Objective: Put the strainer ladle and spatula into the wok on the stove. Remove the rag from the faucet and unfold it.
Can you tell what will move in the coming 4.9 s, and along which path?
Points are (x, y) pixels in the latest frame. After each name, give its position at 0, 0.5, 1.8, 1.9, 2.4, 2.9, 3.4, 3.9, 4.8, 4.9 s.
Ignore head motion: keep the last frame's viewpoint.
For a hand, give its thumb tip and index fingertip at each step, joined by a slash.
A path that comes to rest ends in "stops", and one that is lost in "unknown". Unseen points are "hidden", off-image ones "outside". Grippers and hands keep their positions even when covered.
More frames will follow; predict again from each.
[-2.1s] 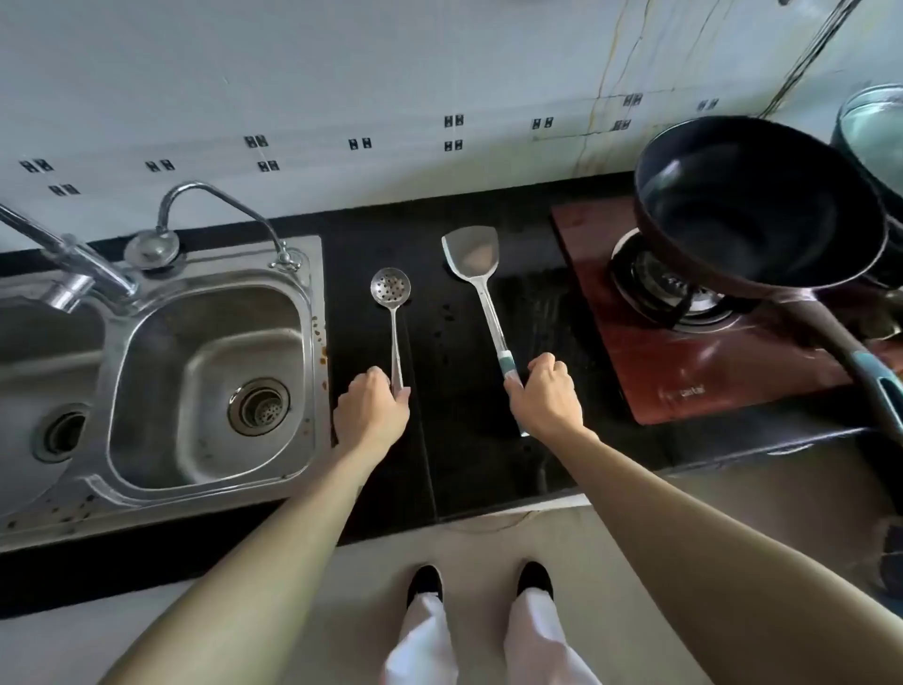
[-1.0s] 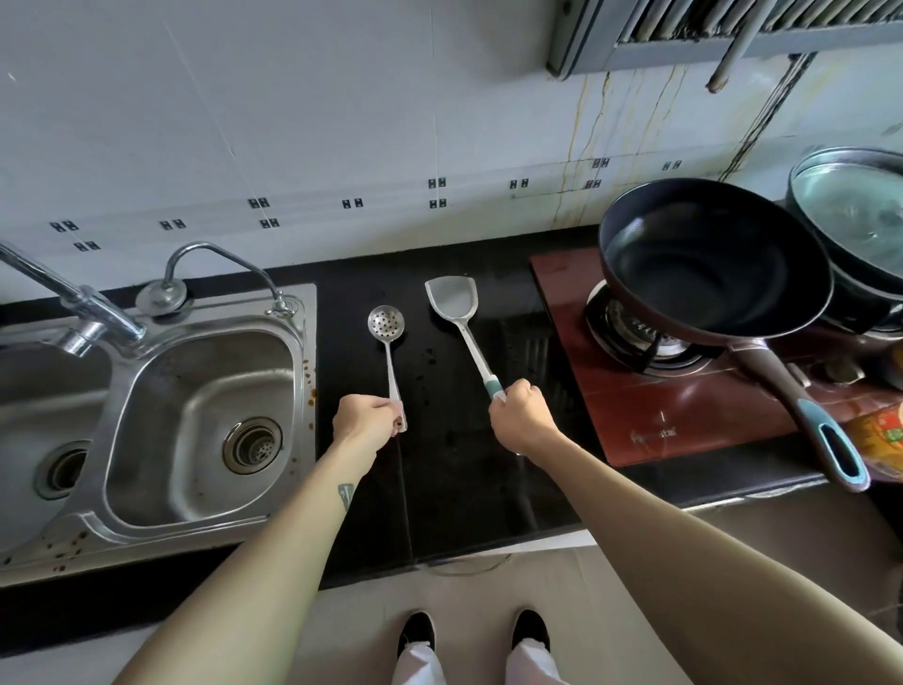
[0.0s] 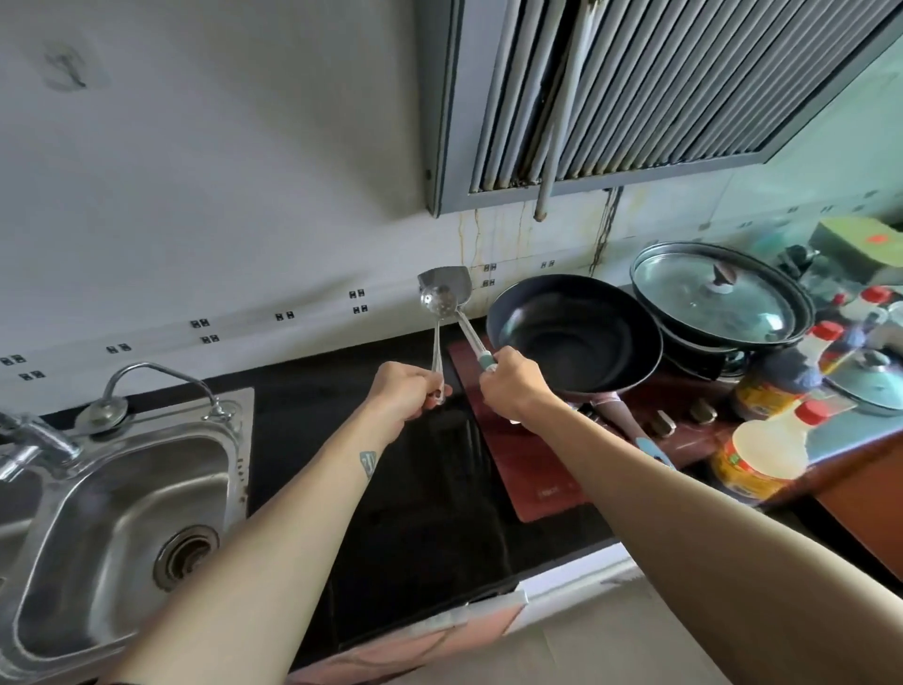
perforated steel strainer ladle: (437, 332) (530, 346) (529, 366) stops
steel spatula with teal handle: (468, 332) (574, 337) (582, 370) stops
left hand: (434, 377)/(444, 383) (526, 387)/(534, 391) (519, 357)/(517, 377) (507, 353)/(508, 372) (422, 334)/(439, 348) (191, 389)/(225, 398) outside outside outside outside
right hand: (489, 370)/(498, 360) (592, 380)/(596, 377) (594, 387)/(614, 371) (595, 386)/(612, 370) (503, 320)/(497, 347) (294, 347)/(297, 382) outside outside outside outside

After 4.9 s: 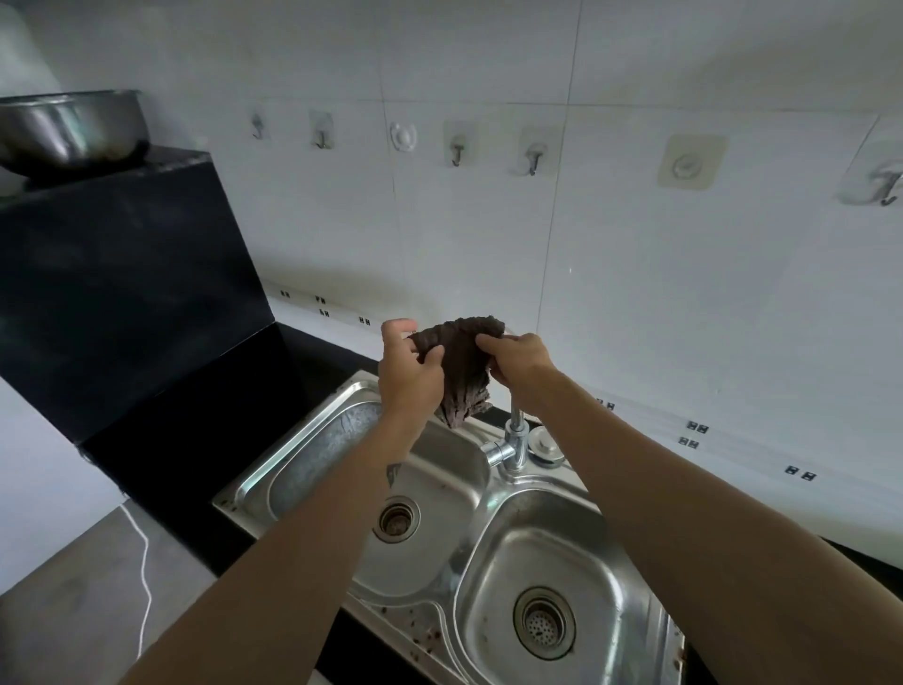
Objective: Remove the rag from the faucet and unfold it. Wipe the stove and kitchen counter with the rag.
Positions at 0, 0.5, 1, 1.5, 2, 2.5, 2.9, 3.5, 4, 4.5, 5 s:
dark brown rag: (461, 362) (477, 378) (631, 550) outside outside outside outside outside outside outside outside
left hand: (437, 351)/(420, 328) (439, 358)/(444, 309) (589, 525)/(577, 441) outside outside outside outside outside outside outside outside
right hand: (479, 343)/(488, 353) (504, 354)/(511, 356) (694, 561)/(763, 485) outside outside outside outside outside outside outside outside

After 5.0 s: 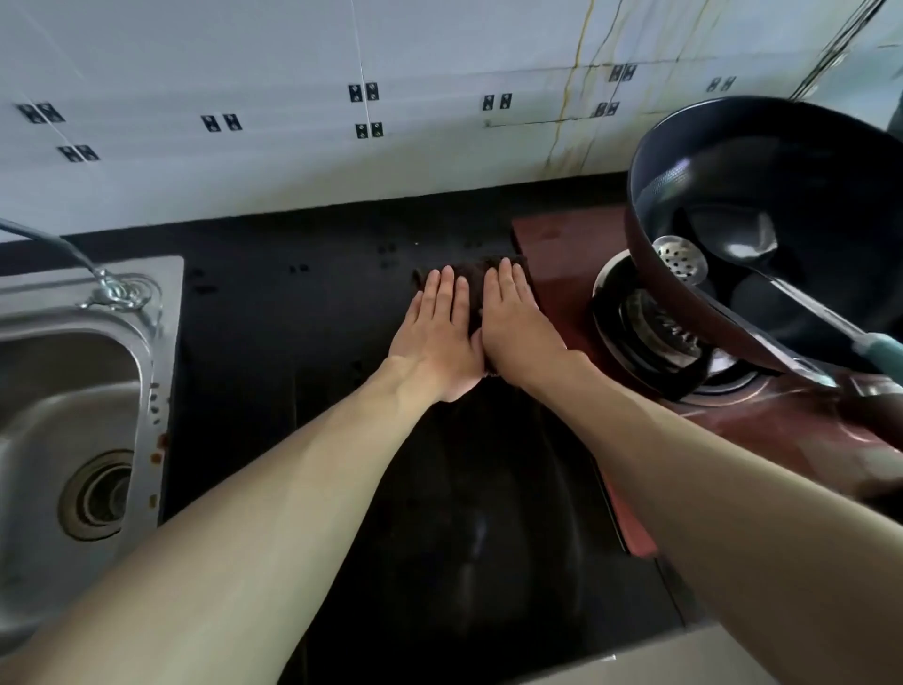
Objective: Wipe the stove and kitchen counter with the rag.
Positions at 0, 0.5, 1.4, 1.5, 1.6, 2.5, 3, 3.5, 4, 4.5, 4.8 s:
dark brown rag: (476, 308) (450, 234) (343, 238) (344, 237) (345, 239) (378, 445) (394, 639) outside (236, 619) (226, 504) (230, 430)
left hand: (483, 330)/(458, 275) (452, 246)/(436, 207) (339, 256)/(324, 212) (339, 255)/(324, 212) (342, 259)/(326, 215) (375, 476)/(349, 407) outside/(361, 590) outside/(296, 647) (215, 679)/(209, 566) (198, 555)/(208, 456) (219, 459)/(210, 389)
right hand: (483, 337)/(496, 268) (467, 233)/(477, 192) (344, 238)/(368, 200) (345, 238)/(367, 201) (347, 240)/(368, 204) (384, 456)/(401, 392) (400, 653)/(428, 560) outside/(377, 616) (234, 632)/(281, 540) (225, 514)/(272, 441) (227, 440)/(270, 378)

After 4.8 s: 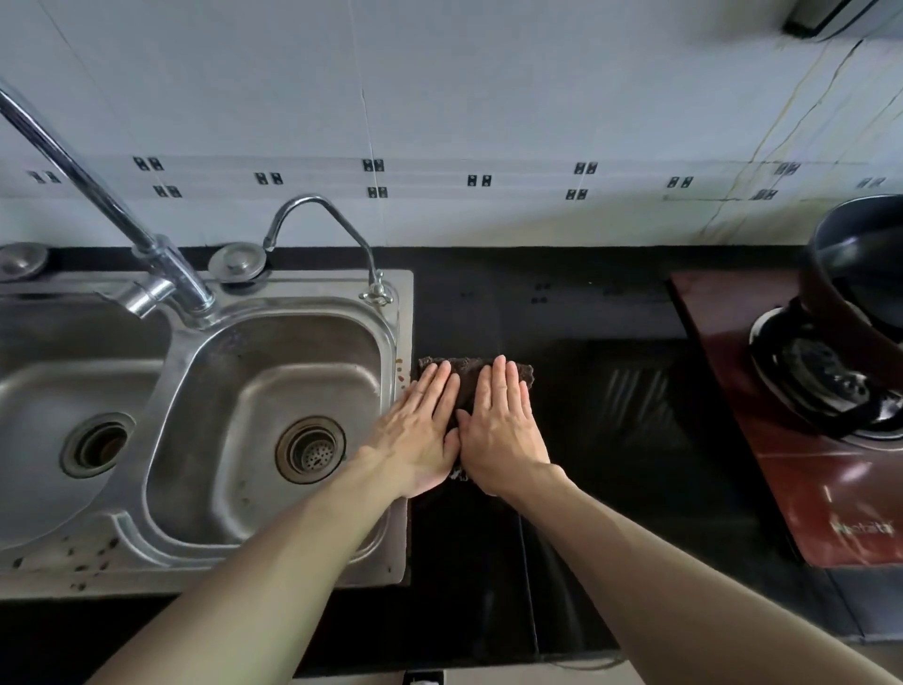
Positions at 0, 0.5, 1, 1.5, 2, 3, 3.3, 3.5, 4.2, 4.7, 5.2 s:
dark brown rag: (464, 400) (466, 307) (461, 273) (443, 300) (428, 361) (408, 546) (399, 564) (382, 574) (229, 592) (106, 555) (97, 514)
left hand: (459, 419)/(452, 366) (458, 318)/(454, 282) (444, 284)/(448, 246) (422, 329)/(430, 282) (419, 396)/(405, 337) (397, 592)/(389, 510) (385, 623)/(379, 533) (364, 628)/(365, 550) (220, 670)/(198, 606) (75, 644)/(78, 584) (84, 554)/(72, 480)
right hand: (464, 406)/(493, 366) (465, 310)/(486, 281) (453, 267)/(480, 257) (439, 316)/(458, 274) (424, 366)/(449, 329) (411, 569)/(426, 494) (399, 594)/(414, 520) (379, 612)/(399, 529) (228, 623)/(242, 579) (102, 622)/(124, 543) (104, 519)/(126, 470)

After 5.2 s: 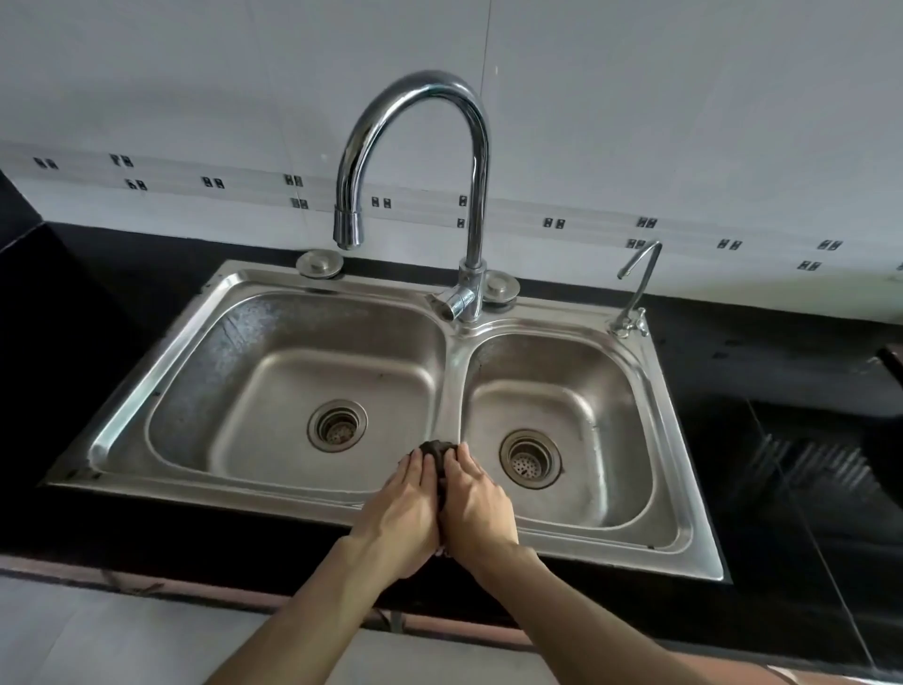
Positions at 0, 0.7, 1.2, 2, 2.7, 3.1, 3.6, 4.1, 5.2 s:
dark brown rag: (439, 476) (446, 410) (444, 419) (504, 516) (645, 526) (744, 567) (642, 606) (640, 587) (401, 553)
left hand: (437, 507)/(424, 443) (438, 428)/(422, 390) (438, 438)/(428, 420) (511, 549)/(515, 491) (647, 560)/(635, 502) (736, 621)/(723, 548) (628, 652)/(619, 579) (644, 617)/(617, 538) (388, 572)/(396, 510)
right hand: (445, 481)/(449, 443) (448, 412)/(445, 401) (453, 427)/(450, 422) (530, 534)/(522, 517) (668, 575)/(669, 555) (765, 605)/(760, 542) (660, 631)/(652, 562) (642, 616)/(639, 549) (399, 570)/(419, 514)

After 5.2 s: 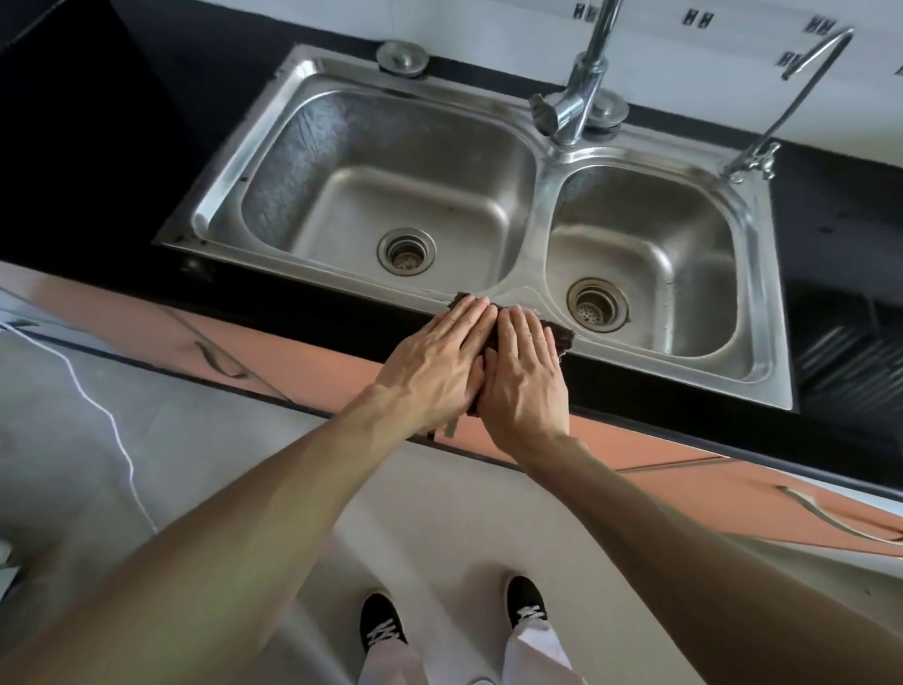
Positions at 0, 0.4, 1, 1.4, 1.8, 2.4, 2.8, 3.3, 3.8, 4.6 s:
dark brown rag: (492, 342) (399, 316) (348, 302) (349, 298) (288, 283) (207, 268) (144, 249) (141, 232) (181, 177) (247, 108)
left hand: (483, 351)/(487, 307) (387, 320)/(387, 282) (336, 304)/(341, 265) (336, 306)/(342, 265) (270, 285)/(282, 247) (191, 275)/(204, 236) (127, 253)/(148, 218) (117, 262)/(137, 221) (168, 195)/(178, 147) (237, 119)/(244, 84)
right hand: (493, 351)/(507, 315) (397, 319)/(407, 289) (347, 302)/(362, 278) (349, 301)/(362, 274) (287, 284)/(311, 252) (202, 273)/(226, 234) (139, 252)/(170, 218) (132, 249)/(165, 231) (187, 207)/(205, 160) (256, 117)/(274, 90)

